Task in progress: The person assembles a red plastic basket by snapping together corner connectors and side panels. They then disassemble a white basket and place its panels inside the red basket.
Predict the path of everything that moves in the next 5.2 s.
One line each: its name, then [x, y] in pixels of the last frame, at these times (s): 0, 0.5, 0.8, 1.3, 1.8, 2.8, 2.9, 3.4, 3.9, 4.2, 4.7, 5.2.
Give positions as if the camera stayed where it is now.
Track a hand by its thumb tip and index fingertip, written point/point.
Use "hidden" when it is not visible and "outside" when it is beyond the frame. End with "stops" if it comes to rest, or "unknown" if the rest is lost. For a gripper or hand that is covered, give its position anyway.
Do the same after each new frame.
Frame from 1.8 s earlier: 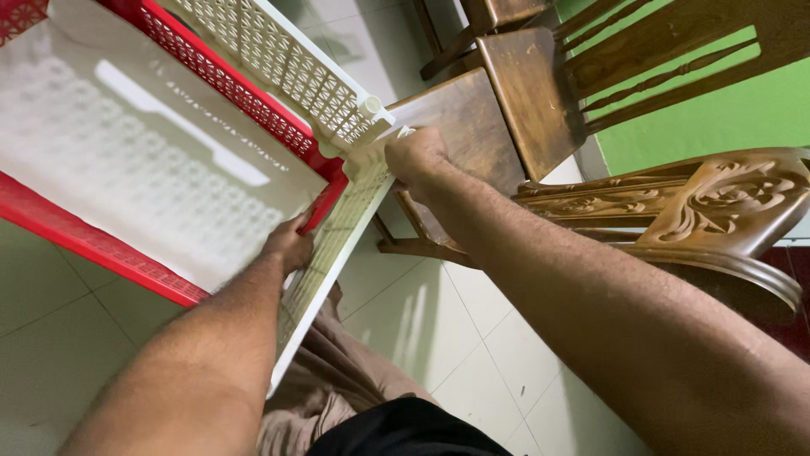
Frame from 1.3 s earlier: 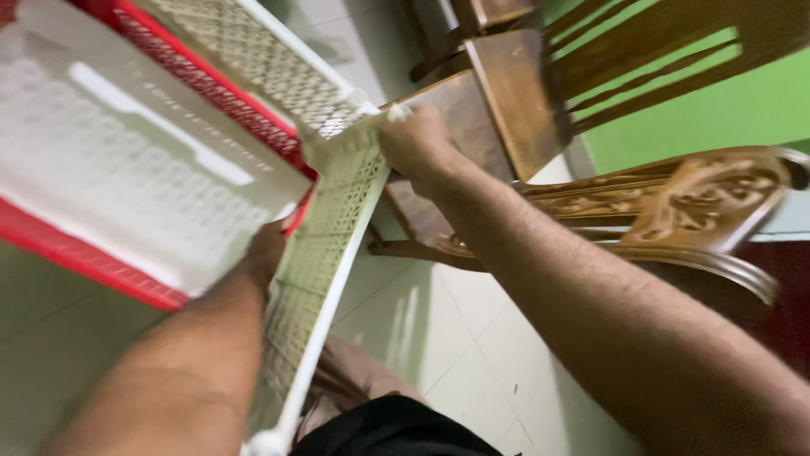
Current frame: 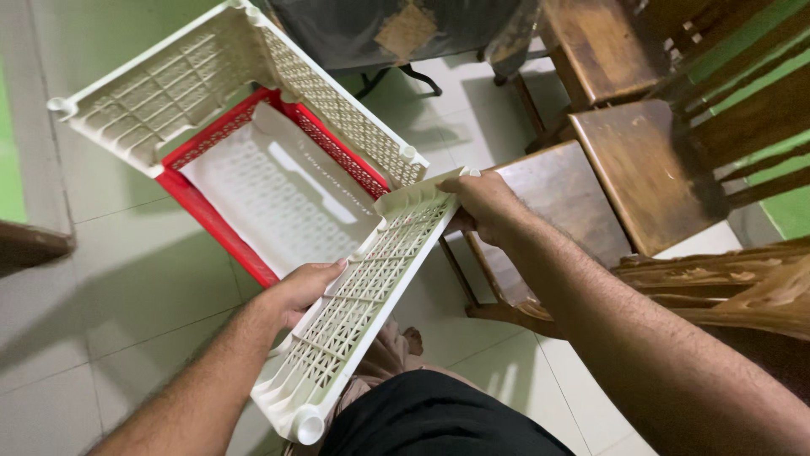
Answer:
white lattice side panel: [361, 298] [261, 300] [162, 289] outside outside outside outside outside outside outside outside outside
left hand: [343, 262]/[361, 277] [234, 252]/[261, 268] [119, 240]/[159, 248] outside outside outside outside outside outside outside outside outside
right hand: [443, 184]/[447, 193] [343, 175]/[355, 189] [210, 197]/[226, 203] [59, 128]/[78, 136] [13, 14]/[22, 24] outside outside outside outside outside outside outside

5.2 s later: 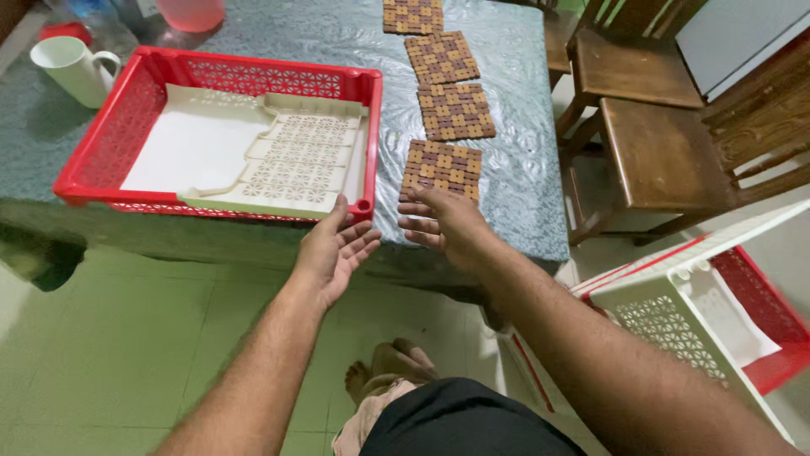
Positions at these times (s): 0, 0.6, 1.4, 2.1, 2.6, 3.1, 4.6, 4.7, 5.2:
white lattice side panel: [671, 336] [671, 336] [682, 370] [647, 342] [674, 333] [670, 353] [700, 368] stops
red and white stacked basket rack: [709, 329] [709, 329] [709, 329] [709, 329] [717, 310] [693, 317] stops
left hand: [338, 200]/[358, 214] [618, 318]/[596, 315] outside outside [714, 452]/[717, 453] [677, 434]/[678, 423] [686, 441]/[677, 428] [685, 442]/[676, 427] [686, 442]/[687, 430]
right hand: [420, 189]/[407, 196] [686, 334]/[653, 334] outside outside outside outside outside outside outside

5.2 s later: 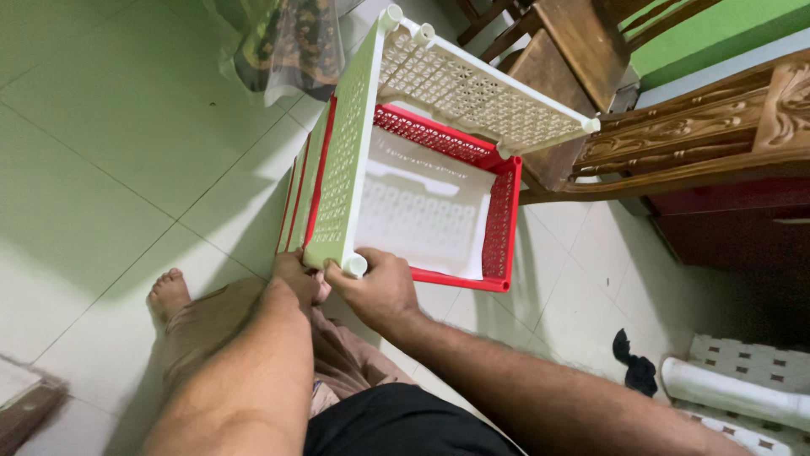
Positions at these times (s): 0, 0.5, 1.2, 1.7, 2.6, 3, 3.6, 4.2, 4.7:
white lattice side panel: [347, 152] [351, 156] [353, 175] [356, 173] [361, 162] [378, 140] stops
red and white stacked basket rack: [420, 203] [423, 200] [426, 206] [424, 204] [427, 213] [436, 214] stops
left hand: [300, 251]/[313, 246] [317, 240]/[338, 247] [308, 243]/[334, 270] [306, 249]/[322, 259] [314, 223]/[331, 264] [340, 156]/[332, 191] [425, 252]/[393, 185] [600, 221]/[593, 178] [643, 177]/[638, 135]
right hand: [328, 269]/[341, 260] [344, 285]/[341, 244] [324, 243]/[310, 246] [334, 255]/[323, 268] [348, 254]/[333, 262] [401, 263]/[378, 279] [484, 309]/[458, 307] [622, 258]/[601, 259] [663, 182]/[657, 176]

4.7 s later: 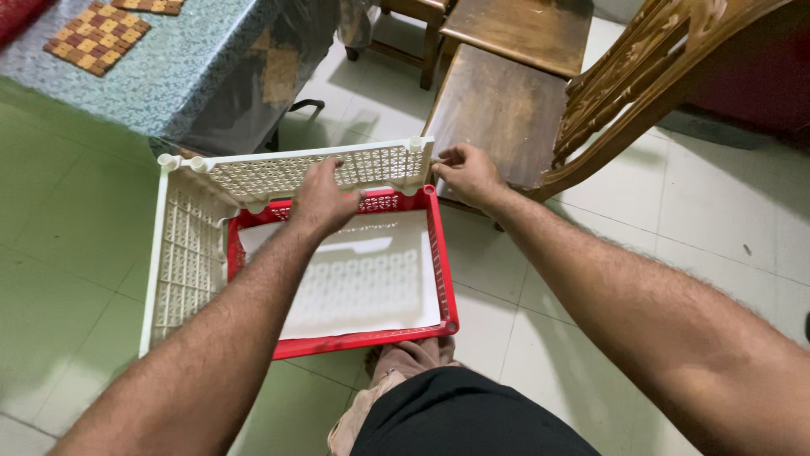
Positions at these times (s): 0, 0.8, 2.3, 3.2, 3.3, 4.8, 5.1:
white lattice side panel: [186, 260] [186, 260] [205, 255] [224, 292] [221, 303] [166, 283] [167, 285]
red and white stacked basket rack: [344, 272] [344, 272] [344, 272] [358, 275] [357, 277] [340, 299] [342, 297]
left hand: [362, 194]/[337, 160] [342, 164]/[314, 136] [171, 201]/[178, 214] [217, 271]/[206, 240] [219, 274]/[209, 240] [229, 264]/[224, 245] [228, 254]/[228, 249]
right hand: [434, 167]/[442, 158] [374, 137]/[373, 114] [203, 175]/[203, 166] [178, 244]/[195, 212] [171, 257]/[193, 227] [84, 222]/[112, 224] [92, 224]/[123, 219]

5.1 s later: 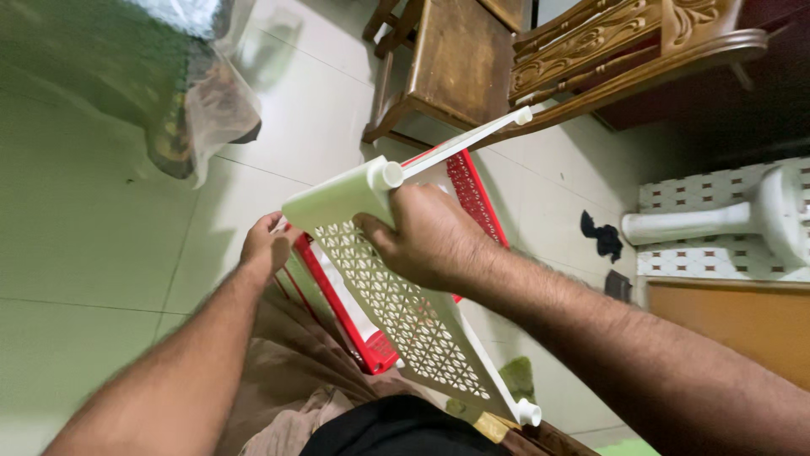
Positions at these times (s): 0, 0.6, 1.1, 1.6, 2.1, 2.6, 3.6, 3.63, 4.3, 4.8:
white lattice side panel: [399, 298] [407, 333] [359, 256] [331, 262] outside hidden hidden hidden hidden hidden
red and white stacked basket rack: [380, 266] [400, 246] stops
left hand: [301, 226]/[280, 216] [265, 219]/[312, 218] [136, 257]/[197, 208] outside/[28, 249] outside unknown
right hand: [363, 227]/[377, 214] [383, 232]/[399, 216] [540, 256]/[544, 214] [487, 268]/[467, 230] [245, 263]/[228, 204] outside unknown

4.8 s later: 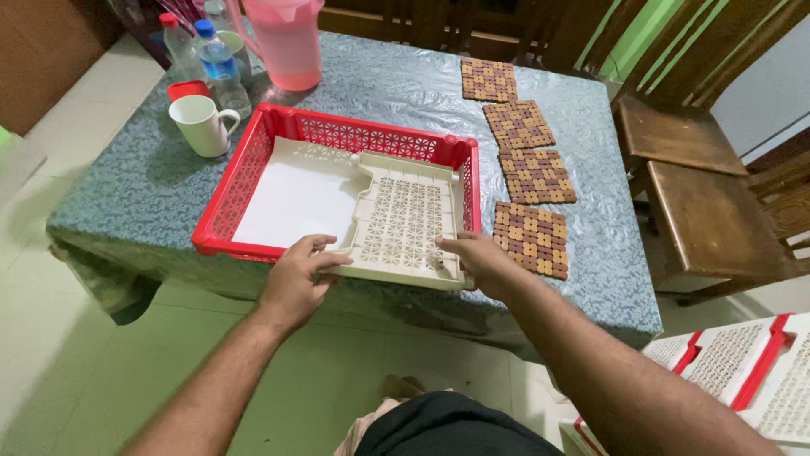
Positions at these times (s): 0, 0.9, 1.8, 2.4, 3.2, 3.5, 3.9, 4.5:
long white lattice back panel: [785, 393] [785, 393] [785, 393] [785, 393] [785, 393] [785, 393] [803, 311] [797, 319]
red and white stacked basket rack: [715, 380] [715, 380] [715, 380] [715, 380] [715, 380] outside outside outside
left hand: [332, 279]/[347, 258] [419, 270]/[402, 226] outside outside outside/[806, 369] [791, 397]/[758, 379] [762, 393]/[737, 380] [759, 396]/[737, 386]
right hand: [438, 243]/[438, 244] [478, 274]/[500, 243] outside outside outside outside outside outside

